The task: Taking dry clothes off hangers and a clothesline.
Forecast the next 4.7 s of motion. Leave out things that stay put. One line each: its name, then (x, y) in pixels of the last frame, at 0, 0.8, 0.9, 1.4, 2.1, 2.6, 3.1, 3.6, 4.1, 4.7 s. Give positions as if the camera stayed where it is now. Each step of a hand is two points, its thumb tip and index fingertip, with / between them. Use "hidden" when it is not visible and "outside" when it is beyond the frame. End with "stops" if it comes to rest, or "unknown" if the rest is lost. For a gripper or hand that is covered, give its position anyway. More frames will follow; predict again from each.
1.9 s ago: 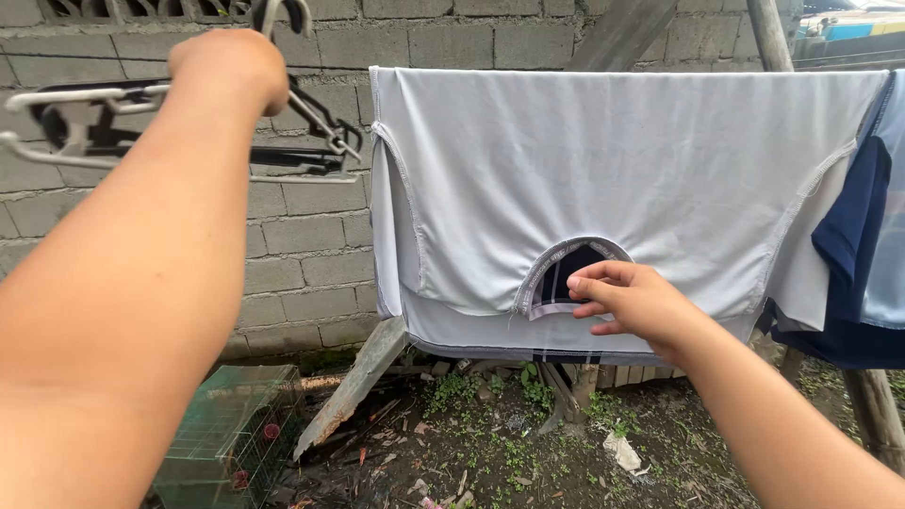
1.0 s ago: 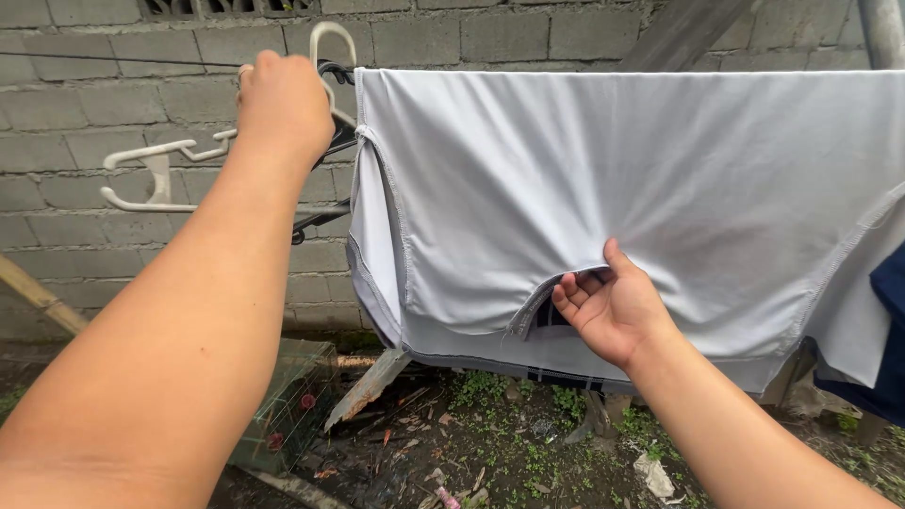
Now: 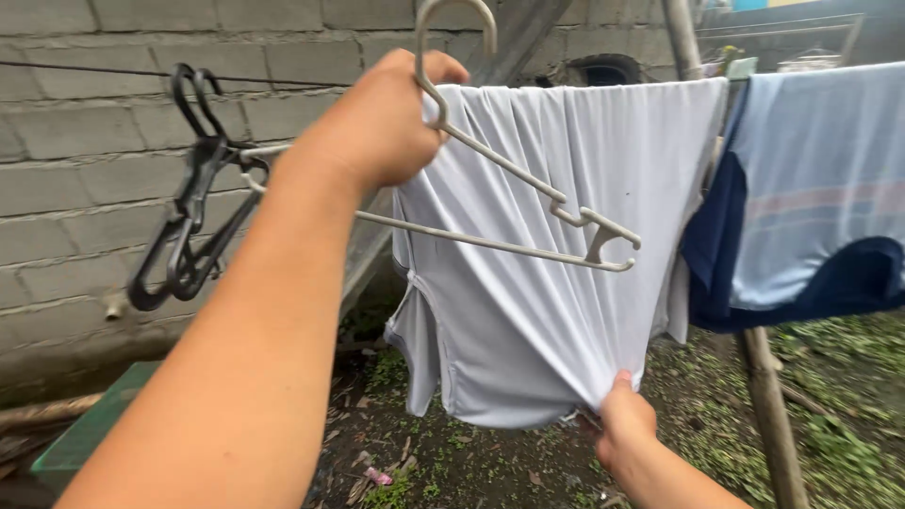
light grey T-shirt: (544, 254) (620, 300) (639, 291) (686, 311) (676, 284) (675, 277) (688, 263) (693, 257) (567, 372) (532, 364)
white plastic hanger: (438, 184) (598, 207) (593, 195) (683, 257) (749, 202) (610, 111) (608, 156) (611, 286) (636, 252) (557, 216)
left hand: (436, 122)/(456, 75) (596, 161)/(592, 157) (592, 150)/(587, 157) (700, 209)/(689, 259) (740, 167)/(778, 146) (595, 74)/(572, 53) (589, 119)/(569, 124) (605, 268)/(586, 262) (647, 201)/(631, 153) (537, 158)/(515, 144)
right hand: (623, 373)/(605, 386) (772, 445)/(747, 429) (796, 401)/(758, 390) (770, 226)/(776, 191) (763, 185)/(732, 153) (817, 169)/(747, 198) (827, 163)/(807, 131) (811, 160)/(804, 111) (599, 241)/(603, 167) (592, 356)/(599, 366)

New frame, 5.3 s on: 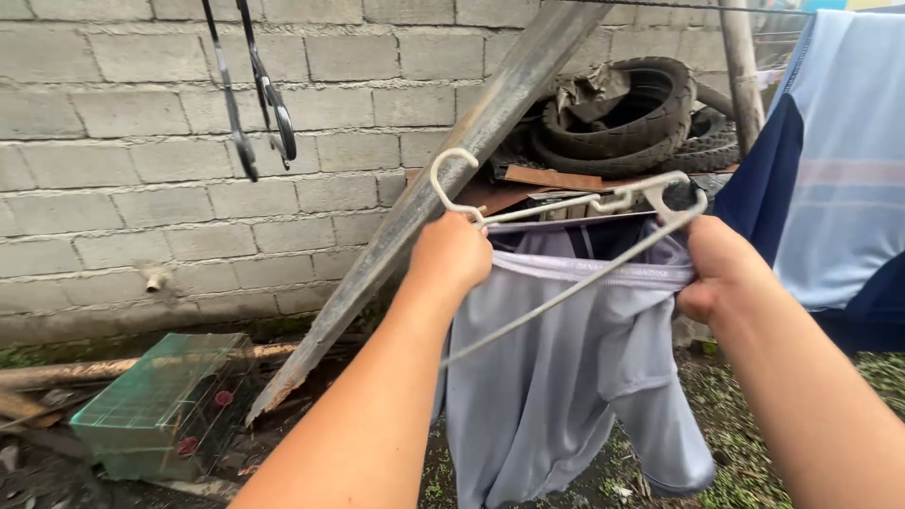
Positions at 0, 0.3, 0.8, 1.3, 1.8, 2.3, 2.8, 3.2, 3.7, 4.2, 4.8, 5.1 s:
light grey T-shirt: (559, 368) (614, 391) (661, 378) (645, 365) (662, 365) (651, 361) (605, 352) (566, 345) (601, 352) (582, 357) (527, 303) (485, 305)
white plastic hanger: (516, 269) (510, 278) (579, 278) (606, 197) (637, 195) (672, 216) (654, 200) (633, 194) (606, 204) (597, 197) (514, 100) (490, 121)
left hand: (485, 233)/(473, 231) (523, 230)/(497, 256) (597, 234)/(573, 275) (609, 219)/(597, 212) (577, 315)/(567, 295) (502, 226)/(497, 218) (449, 187)/(441, 191) (424, 197)/(427, 202) (491, 185)/(473, 180) (562, 189)/(546, 188) (466, 72)/(470, 54) (433, 95)/(446, 79)
right hand: (658, 204)/(646, 216) (656, 224)/(639, 231) (599, 215)/(594, 215) (614, 157)/(610, 180) (647, 130)/(649, 173) (711, 172)/(716, 171) (685, 165)/(680, 169) (663, 171)/(654, 174) (614, 177)/(616, 168) (611, 165)/(609, 161) (675, 165)/(681, 142) (660, 187)/(653, 170)

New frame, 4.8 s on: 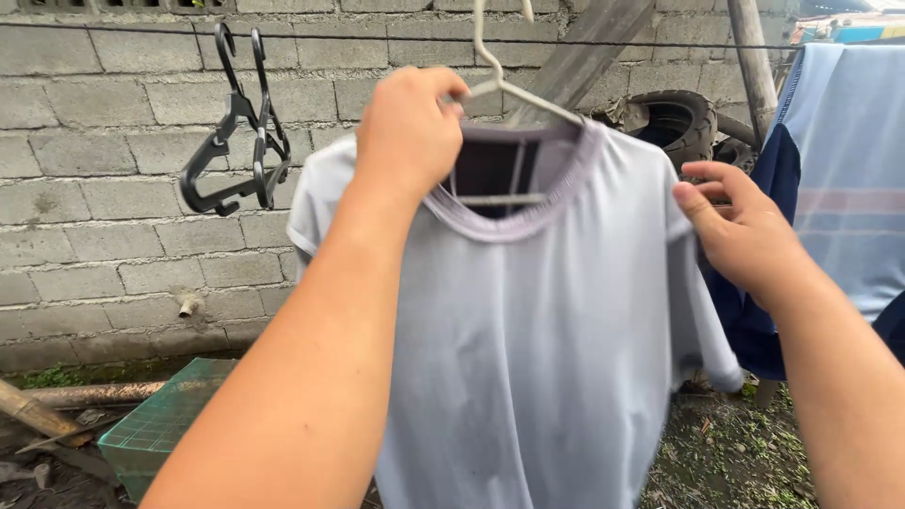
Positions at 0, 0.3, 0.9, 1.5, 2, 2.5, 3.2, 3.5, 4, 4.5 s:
light grey T-shirt: (516, 332) (479, 333) (445, 360) stops
white plastic hanger: (498, 134) (481, 154) (478, 197) stops
thin black plastic hanger: (270, 148) (270, 148) (275, 130) (167, 79) (721, 209) (886, 217) (855, 215) (846, 241) (786, 456) outside
blue jersey with navy sleeves: (834, 198) (834, 198) (834, 198) (834, 198) (834, 198) (834, 198) (834, 198) outside outside outside
left hand: (462, 109)/(466, 93) (434, 131)/(447, 116) (279, 164)/(258, 142) (102, 50)/(159, 35) (620, 208)/(590, 205) (787, 216)/(725, 192) (751, 213)/(720, 218) (749, 224)/(720, 227) (716, 466)/(674, 459) (806, 508)/(740, 472)
right hand: (677, 195)/(685, 172) (661, 217)/(656, 200) (508, 249)/(498, 234) (437, 270)/(458, 201) (688, 237)/(694, 212) (898, 317)/(882, 322) (851, 361)/(829, 372) (859, 363)/(829, 380) (855, 426)/(844, 493) outside

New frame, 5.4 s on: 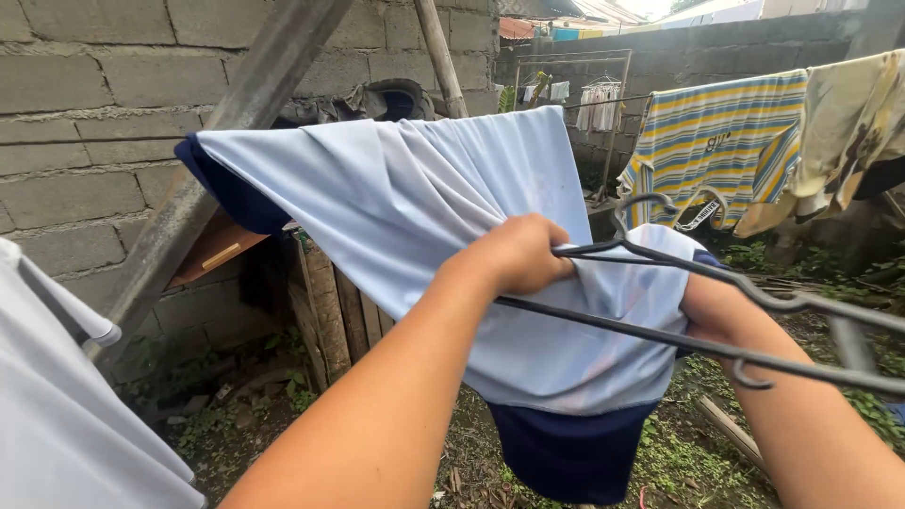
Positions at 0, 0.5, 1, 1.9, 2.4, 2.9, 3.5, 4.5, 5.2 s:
thin black plastic hanger: (629, 290) (586, 205) (585, 140) (505, 221) (515, 211) (490, 162) (492, 180) (341, 176) (188, 202)
blue jersey with navy sleeves: (495, 269) (556, 290) (602, 352) (600, 355) (546, 338) (533, 314) (506, 324) (376, 343) (228, 370)
left hand: (568, 267)/(559, 256) (716, 273)/(734, 284) (647, 188)/(634, 180) (468, 185)/(460, 226) (502, 196)/(474, 208) (479, 208)/(461, 208) (425, 280)/(419, 279) (305, 167)/(264, 183) (131, 189)/(114, 192)
right hand: (638, 256)/(620, 260) (661, 232)/(646, 236) (667, 224)/(635, 216) (634, 183)/(631, 188) (539, 173)/(550, 179) (519, 152)/(528, 129) (526, 159)/(531, 137) (471, 189)/(465, 181) (282, 236)/(275, 226)

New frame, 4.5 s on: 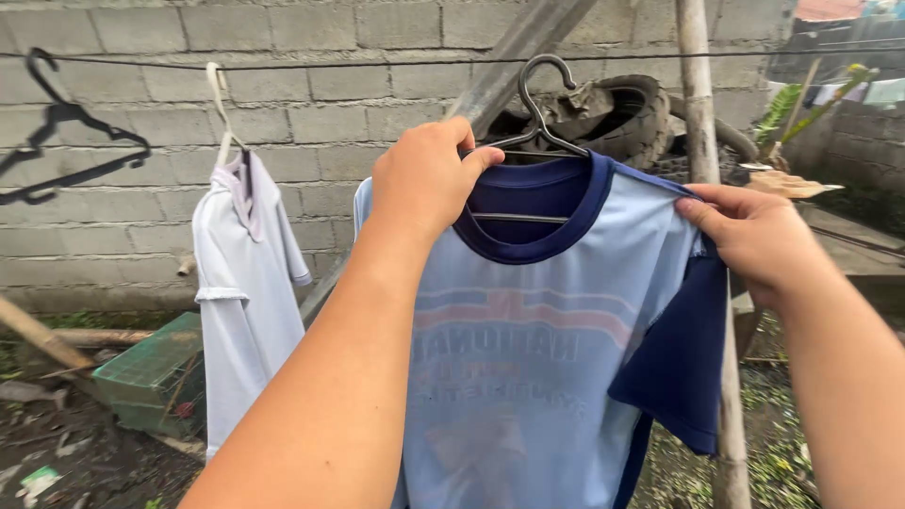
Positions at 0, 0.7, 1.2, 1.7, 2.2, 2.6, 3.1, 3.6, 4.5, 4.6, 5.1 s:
thin black plastic hanger: (537, 170) (413, 175) (300, 180) (300, 180) (300, 180) (300, 180) (300, 180) hidden hidden hidden hidden
wide black plastic hanger: (68, 148) (68, 148) (68, 148) (88, 152) (21, 5) (469, 88) (702, 218) (740, 205) outside outside outside
blue jersey with navy sleeves: (530, 339) (399, 315) (415, 280) stops
left hand: (501, 155)/(464, 165) (376, 158)/(366, 159) (177, 107)/(163, 101) (69, 184)/(66, 181) outside (326, 72)/(344, 95) (717, 176)/(697, 157) (755, 169)/(743, 165) outside outside outside
right hand: (682, 204)/(677, 193) (470, 215)/(468, 206) (287, 183)/(326, 168) (227, 205)/(237, 170) (282, 162)/(321, 142) (706, 114)/(703, 76) outside outside outside outside outside/(866, 357)

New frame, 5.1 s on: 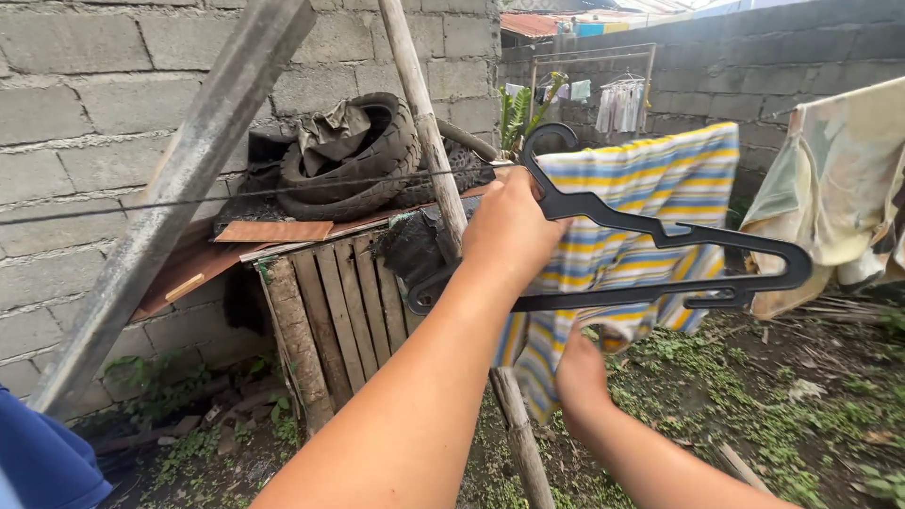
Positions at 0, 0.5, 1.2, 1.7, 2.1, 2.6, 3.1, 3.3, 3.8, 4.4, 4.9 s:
wide black plastic hanger: (573, 252) (589, 361) (555, 285) (423, 204) (456, 244) (461, 282) (456, 292) (452, 291) (448, 276) (445, 265) (449, 216)
yellow and blue striped shirt: (622, 247) (606, 278) (554, 428) (512, 392) (488, 394) (489, 411) (508, 378) (548, 398) (624, 379) (464, 400) (525, 396)
left hand: (573, 224)/(534, 195) (546, 328)/(536, 314) (548, 299)/(582, 269) (455, 244)/(455, 255) (439, 256)/(434, 269) (458, 264)/(435, 273) (459, 276)/(451, 271) (450, 268)/(436, 265) (446, 245)/(441, 275) (448, 234)/(432, 243) (500, 306)/(475, 317)
right hand: (577, 324)/(550, 332) (645, 325)/(606, 322) (561, 334)/(533, 283) (574, 320)/(555, 314) (569, 263)/(565, 277) (585, 248)/(595, 251) (585, 239)/(571, 247) (588, 236)/(583, 243) (598, 212)/(608, 218) (489, 243)/(487, 228) (476, 215)/(496, 196)

